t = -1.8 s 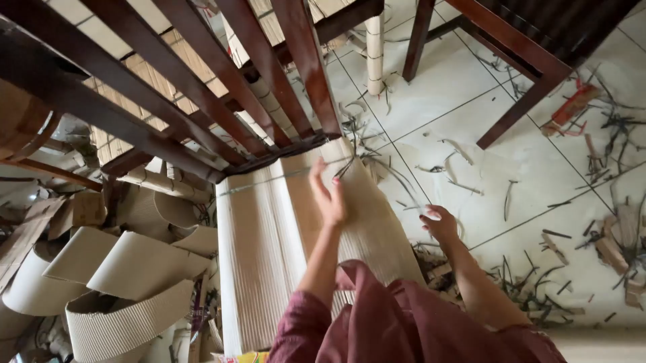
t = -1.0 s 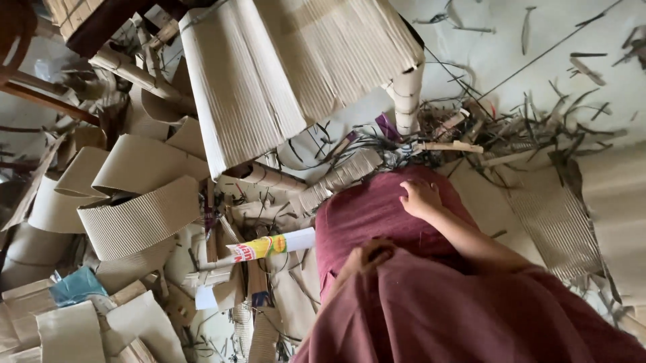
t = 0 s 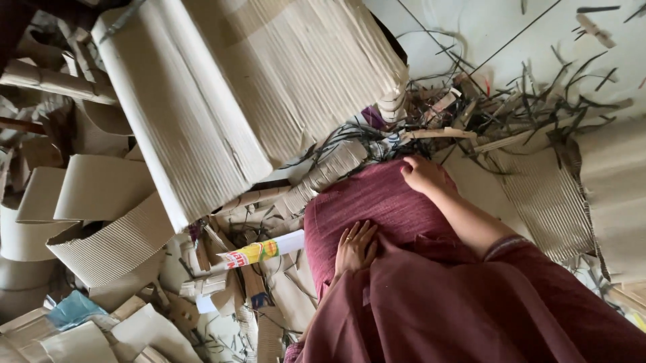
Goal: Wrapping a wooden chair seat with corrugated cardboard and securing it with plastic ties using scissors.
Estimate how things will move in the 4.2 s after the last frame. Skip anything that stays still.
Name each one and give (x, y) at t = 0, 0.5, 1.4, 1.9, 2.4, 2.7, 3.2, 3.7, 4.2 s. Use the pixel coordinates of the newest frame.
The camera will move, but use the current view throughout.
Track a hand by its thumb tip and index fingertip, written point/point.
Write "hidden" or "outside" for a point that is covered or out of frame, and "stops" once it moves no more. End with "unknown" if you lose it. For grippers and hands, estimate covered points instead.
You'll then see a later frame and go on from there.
black-handled scissors: hidden hidden hidden (410, 161) (377, 217) (359, 204) (406, 201) (414, 207) outside
left hand: (376, 243)/(377, 225) (366, 248)/(370, 230) (361, 246)/(364, 230) (374, 245)/(375, 227) (376, 225)/(383, 201) (377, 211)/(368, 210) (356, 222)/(347, 209) (326, 231)/(329, 218) (249, 17)/outside
right hand: (402, 167)/(402, 160) (412, 154)/(410, 151) (420, 141)/(420, 134) (431, 166)/(429, 172) (397, 245)/(404, 225) (391, 223)/(401, 216) (422, 220)/(436, 214) (473, 260)/(425, 236) outside

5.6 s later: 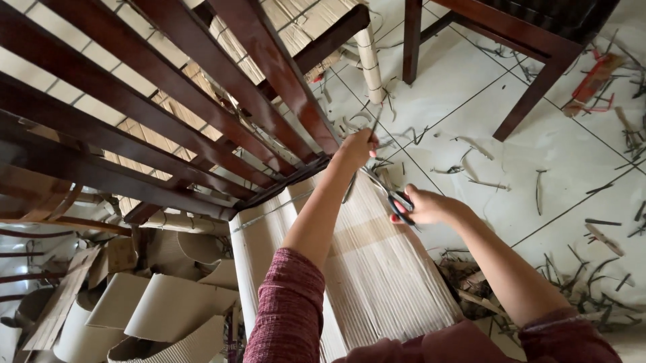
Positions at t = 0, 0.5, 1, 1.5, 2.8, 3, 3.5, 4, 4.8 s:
black-handled scissors: (389, 194) (399, 197) (455, 233) (470, 300) hidden hidden hidden hidden hidden
grey plastic tie strip: (374, 131) (382, 137) (386, 165) (410, 286) outside outside outside outside outside
left hand: (373, 143)/(376, 144) (382, 144)/(386, 149) (392, 174)/(397, 168) (415, 293)/(422, 285) outside outside outside outside outside
right hand: (392, 225)/(406, 206) (397, 203)/(406, 213) (448, 238)/(456, 251) (465, 295)/(470, 305) outside outside outside outside (443, 338)/(442, 330)

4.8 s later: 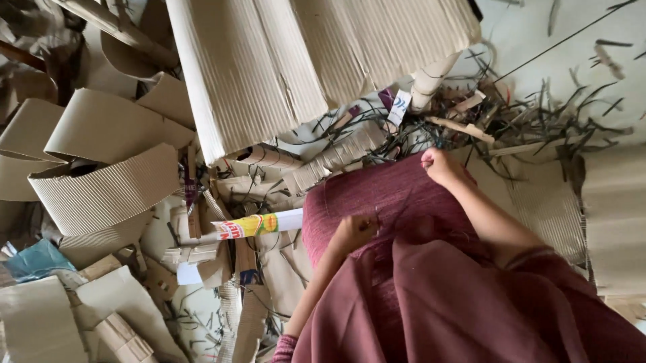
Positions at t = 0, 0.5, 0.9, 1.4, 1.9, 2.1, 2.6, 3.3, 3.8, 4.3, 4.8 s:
black-handled scissors: hidden hidden hidden (396, 156) (432, 184) (436, 192) (454, 187) (416, 182) (480, 190) (476, 189) (457, 155)
grey plastic tie strip: (402, 202) (388, 186) (385, 187) (379, 190) (369, 194) (343, 205) (351, 187) (349, 137) (392, 161) (441, 209) (401, 207)
left hand: (379, 227)/(377, 227) (355, 246)/(354, 254) (348, 233)/(346, 237) (366, 219)/(369, 209) (347, 201)/(354, 200) (343, 190)/(341, 194) (351, 190)/(356, 183) (354, 135)/(349, 127) (396, 144)/(396, 147) (439, 219)/(442, 211) (434, 235)/(440, 214)
right hand: (420, 166)/(421, 160) (395, 158)/(400, 168) (384, 153)/(390, 158) (391, 172)/(403, 175) (450, 199)/(459, 204) (458, 208)/(454, 207) (493, 227)/(443, 195) (426, 203)/(438, 197) (512, 236)/(477, 217) (470, 198)/(478, 214) (452, 149)/(461, 151)

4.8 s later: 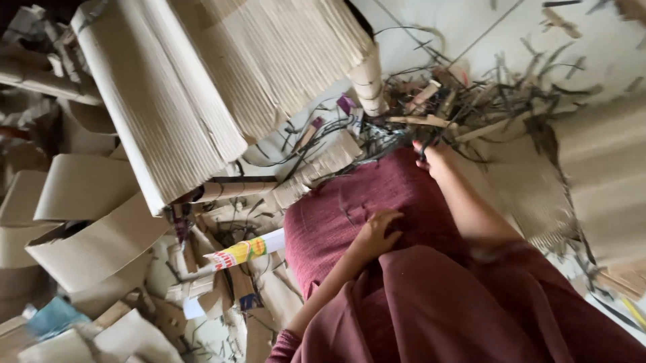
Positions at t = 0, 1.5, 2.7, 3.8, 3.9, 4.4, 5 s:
grey plastic tie strip: (363, 213) (345, 176) (339, 201) (358, 189) (359, 204) (319, 168) (316, 161)
left hand: (400, 235)/(402, 213) (330, 192)/(332, 189) (331, 200)/(330, 193) (256, 214)/(347, 199) (278, 191)/(364, 185) (331, 178)/(343, 156) (296, 173)/(312, 136)
right hand: (412, 143)/(423, 143) (373, 190)/(370, 185) (352, 208)/(358, 203) (408, 149)/(393, 151) (385, 188)/(370, 188) (374, 210)/(369, 206) (328, 184)/(330, 176)

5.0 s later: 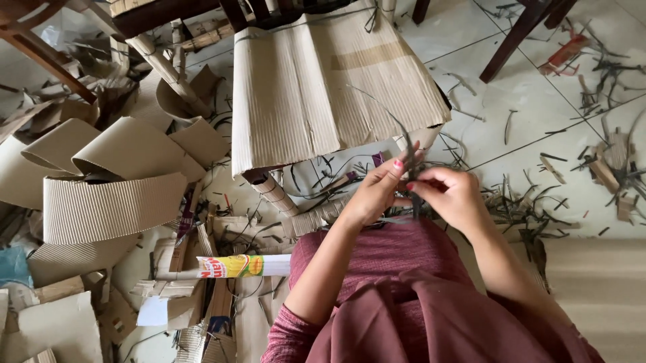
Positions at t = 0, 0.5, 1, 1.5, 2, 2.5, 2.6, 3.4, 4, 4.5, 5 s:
grey plastic tie strip: (411, 161) (423, 164) (431, 164) (410, 152) (404, 153) (404, 147) (406, 147) (417, 156) (432, 147) (413, 156) (421, 172)
left hand: (402, 160)/(413, 145) (427, 172)/(422, 162) (427, 177)/(425, 166) (371, 144)/(375, 149) (383, 149)/(389, 150) (380, 156)/(391, 157) (381, 158)/(397, 163) (383, 168)/(393, 183) (383, 170)/(373, 157) (419, 179)/(422, 175) (417, 170)/(419, 162)
right hand: (409, 184)/(413, 178) (415, 192)/(421, 188) (431, 173)/(432, 168) (455, 174)/(452, 176) (413, 184)/(417, 163) (410, 147)/(411, 143) (415, 144)/(412, 137) (449, 132)/(443, 128) (423, 143)/(424, 142) (409, 187)/(407, 193) (422, 169)/(421, 173)

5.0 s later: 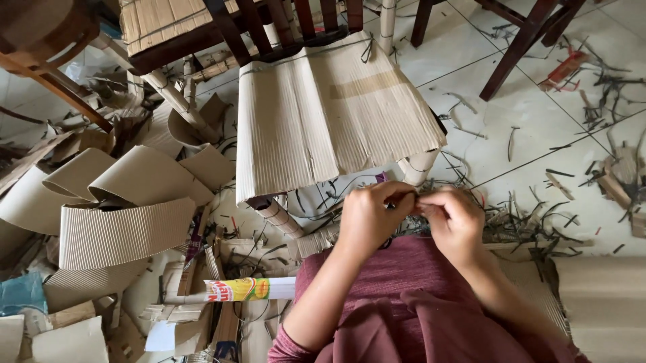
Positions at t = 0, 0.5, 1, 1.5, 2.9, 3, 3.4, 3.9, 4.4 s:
grey plastic tie strip: (416, 199) (421, 195) (414, 197) (419, 201) (394, 159) (345, 164) (381, 157) (391, 185) (390, 176)
left hand: (413, 197)/(414, 189) (417, 199)/(418, 194) (405, 200)/(417, 191) (421, 196)/(422, 193) (333, 180)/(338, 190) (333, 181)/(341, 188) (378, 159)/(386, 158) (400, 192)/(395, 178) (345, 172)/(350, 177)
right hand: (418, 197)/(416, 201) (425, 195)/(427, 192) (420, 193)/(419, 192) (424, 189)/(423, 198) (506, 119)/(499, 130) (465, 141)/(451, 133) (367, 215)/(366, 226) (395, 171)/(387, 170) (445, 141)/(431, 142)

